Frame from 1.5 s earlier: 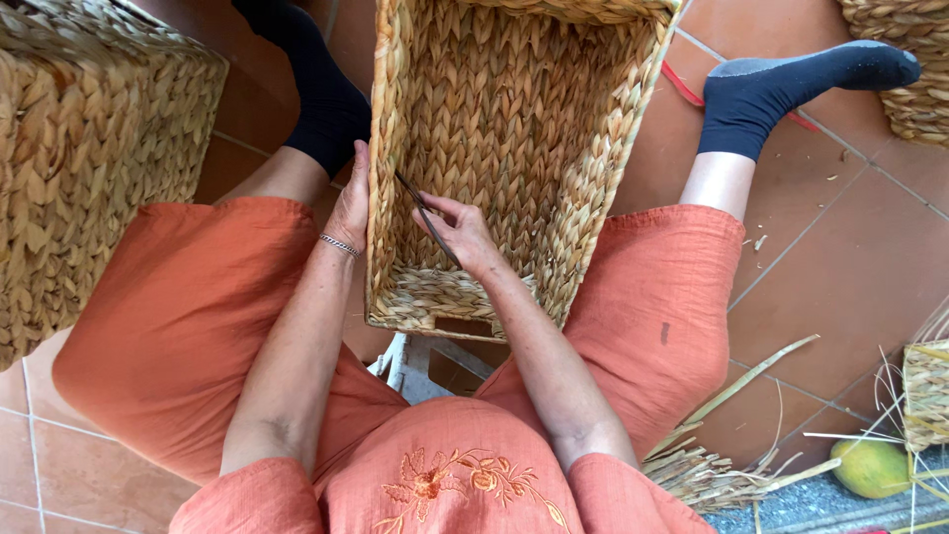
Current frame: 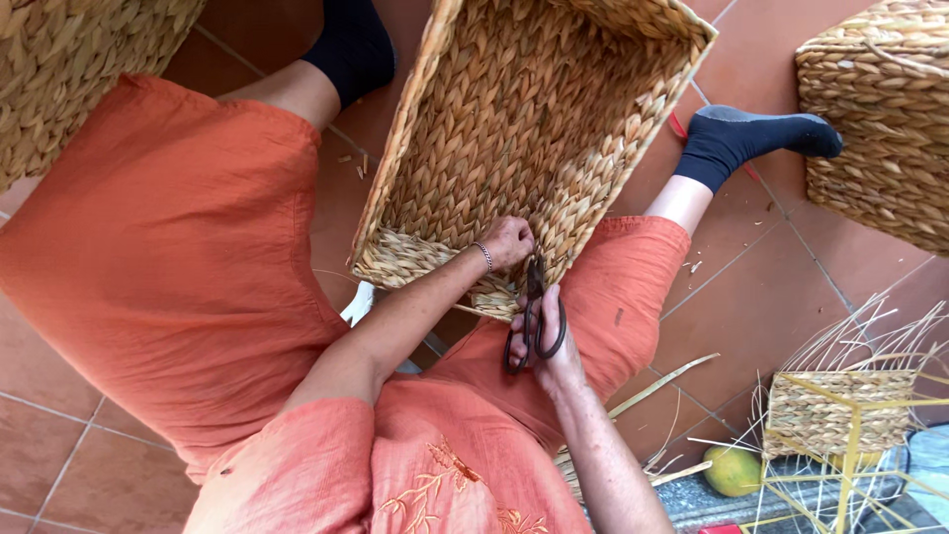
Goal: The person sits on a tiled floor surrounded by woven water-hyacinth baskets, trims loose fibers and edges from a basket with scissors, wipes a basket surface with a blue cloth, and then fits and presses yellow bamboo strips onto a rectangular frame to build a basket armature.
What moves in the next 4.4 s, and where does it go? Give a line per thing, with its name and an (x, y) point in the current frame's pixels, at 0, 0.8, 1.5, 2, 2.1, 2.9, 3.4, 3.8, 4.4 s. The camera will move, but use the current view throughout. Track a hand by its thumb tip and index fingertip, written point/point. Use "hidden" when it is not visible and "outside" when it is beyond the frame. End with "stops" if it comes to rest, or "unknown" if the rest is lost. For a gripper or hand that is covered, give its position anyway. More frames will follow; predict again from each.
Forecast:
small rectangular woven basket with handle slots: (522, 141) (522, 137) (518, 139) (518, 139) (518, 139) (515, 132) (508, 152) (497, 139) (604, 265)
dark metal scissors: (534, 309) (532, 298) (556, 332) (589, 343) (567, 341) (554, 334) (644, 383) (551, 391) (543, 379)
left hand: (538, 238)/(531, 239) (536, 241)/(532, 244) (487, 205)/(487, 192) (497, 195)/(500, 194) (521, 186)/(523, 185) (541, 214)/(546, 195) (422, 306)/(424, 264) (405, 270)/(399, 256) (547, 194)/(527, 182)
right hand: (557, 290)/(521, 303) (548, 269)/(521, 293) (572, 309)/(543, 316) (620, 332)/(573, 317) (595, 331)/(552, 313) (581, 321)/(541, 306) (652, 373)/(644, 366) (541, 372)/(546, 374) (572, 298)/(574, 312)

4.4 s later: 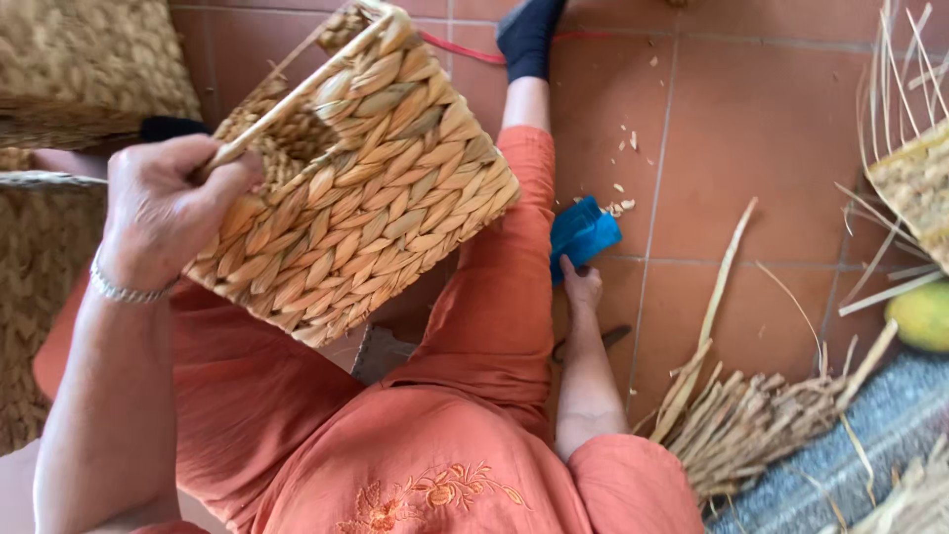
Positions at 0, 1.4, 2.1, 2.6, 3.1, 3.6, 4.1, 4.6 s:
small rectangular woven basket with handle slots: (353, 178) (233, 32) (233, 32) (271, 82) (290, 83) (290, 78) (302, 56) (301, 48)
folded blue cloth: (583, 237) (216, 317) outside (199, 177) outside outside (219, 80) (172, 172)
left hand: (250, 160)/(242, 164) (324, 238)/(368, 207) (258, 187)/(152, 154) (350, 216)/(232, 168) (353, 187)/(244, 147) (353, 188)/(247, 144) (357, 190)/(258, 153) (349, 193)/(261, 162)
right hand: (558, 250)/(581, 263) (364, 317)/(352, 257) (349, 18)/outside (343, 163)/(302, 92) outside outside (316, 70)/(267, 1) (305, 163)/(244, 109)

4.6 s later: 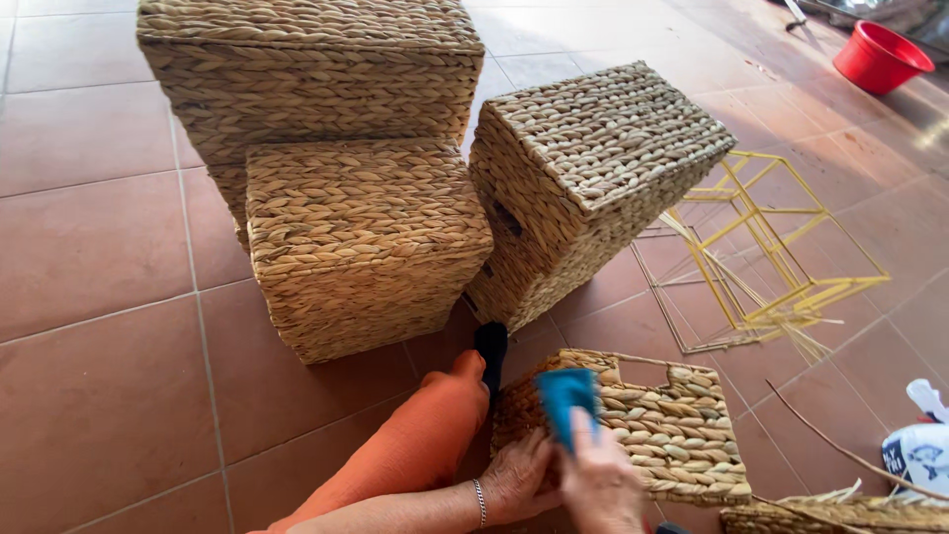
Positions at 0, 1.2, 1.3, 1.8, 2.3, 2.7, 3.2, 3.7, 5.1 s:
small rectangular woven basket with handle slots: (630, 430) (529, 439) (508, 445) (507, 444) (512, 469) (561, 513) (533, 508) stops
folded blue cloth: (569, 408) (622, 483) (583, 484) outside outside outside (550, 521) (527, 498) (651, 493)
left hand: (562, 494)/(561, 432) (567, 410)/(571, 371) (579, 398)/(582, 360) (570, 402)/(538, 384) (630, 442)/(604, 437) (517, 424)/(511, 433) (457, 445)/(456, 440) (460, 446)/(459, 444) (470, 433)/(453, 443)
right hand: (566, 454)/(584, 410) (625, 506)/(645, 471) (583, 509)/(603, 472) outside outside outside outside/(574, 517) outside/(542, 506) (612, 519)/(661, 503)

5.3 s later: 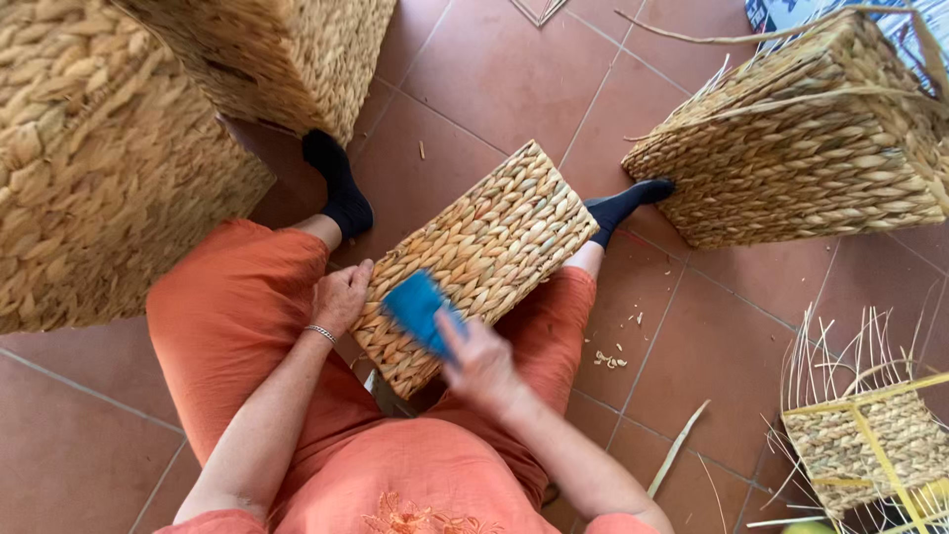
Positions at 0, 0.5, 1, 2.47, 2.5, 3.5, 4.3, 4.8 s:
small rectangular woven basket with handle slots: (474, 267) (461, 262) (470, 262) (464, 254) (462, 253) (443, 250) stops
dark metal scissors: hidden (563, 470) (563, 470) (549, 473) (548, 473) (541, 368) (505, 326) (503, 331)
folded blue cloth: (426, 314) (580, 208) (460, 306) (465, 293) stops
left hand: (368, 262)/(365, 279) (366, 263)/(362, 273) (364, 262)/(357, 279) (502, 278)/(523, 275) (505, 277)/(527, 274) (503, 263)/(507, 261) (517, 273)/(521, 270) (519, 274)/(521, 271)
right hand: (457, 356)/(444, 309) (572, 240)/(604, 208) (489, 335)/(481, 300) (532, 454)/(553, 472) (530, 456)/(555, 478) (533, 366)/(515, 334) (485, 305)/(501, 303) (484, 305)/(489, 307)

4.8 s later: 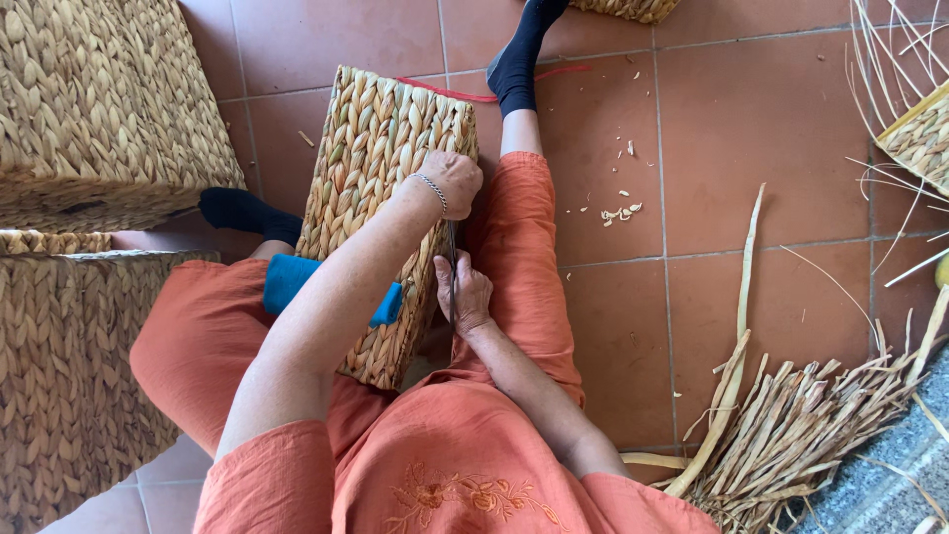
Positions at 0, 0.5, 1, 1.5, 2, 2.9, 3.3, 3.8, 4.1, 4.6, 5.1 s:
dark metal scissors: (452, 274) (451, 270) (471, 233) (459, 236) (458, 235) (500, 231) (499, 232) (507, 228) (464, 226) (367, 267) (367, 254)
folded blue cloth: (326, 291) (326, 291) (326, 291) (326, 291) (326, 291) (331, 300) (304, 348) (258, 336) (371, 347) (361, 349) (361, 349)
left hand: (454, 201)/(458, 196) (458, 201)/(457, 198) (445, 134)/(456, 130) (459, 164)/(467, 156) (473, 148)/(470, 147) (349, 337)/(344, 282) (324, 362)/(306, 347) (285, 332)/(273, 320) (402, 357)/(384, 308) (365, 293)/(363, 289) (372, 283)/(364, 287)
right hand: (436, 255)/(451, 249) (436, 250)/(454, 239) (455, 233)/(476, 214) (441, 226)/(468, 204) (443, 227)/(461, 208) (500, 221)/(493, 218) (501, 218)/(497, 215) (517, 209)/(513, 203) (480, 214)/(483, 195) (420, 274)/(387, 236) (429, 260)/(372, 242)

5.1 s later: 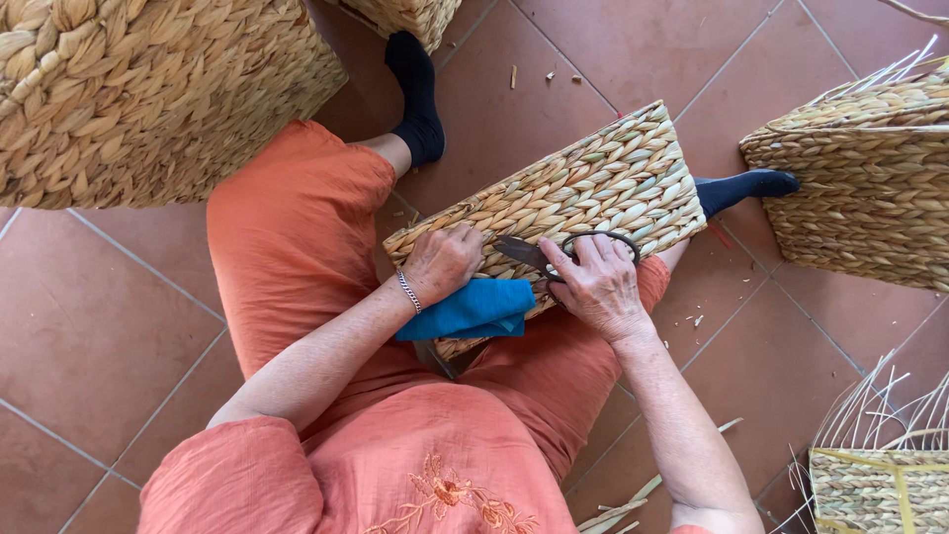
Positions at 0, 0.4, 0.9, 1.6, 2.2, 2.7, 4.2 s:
dark metal scissors: (556, 258) (545, 253) (541, 256) (542, 240) (531, 240) stops
left hand: (480, 250)/(470, 246) (477, 243)/(473, 239) (477, 242)/(473, 240) (456, 207)/(455, 205) (457, 199)/(455, 201) (462, 208)/(464, 205) (464, 210)/(470, 213)
right hand: (554, 285)/(541, 237) (543, 277)/(530, 233) (532, 283)/(527, 236) (533, 261)/(541, 211) (519, 259)/(522, 210) (519, 263)/(525, 218) (513, 262)/(527, 218)

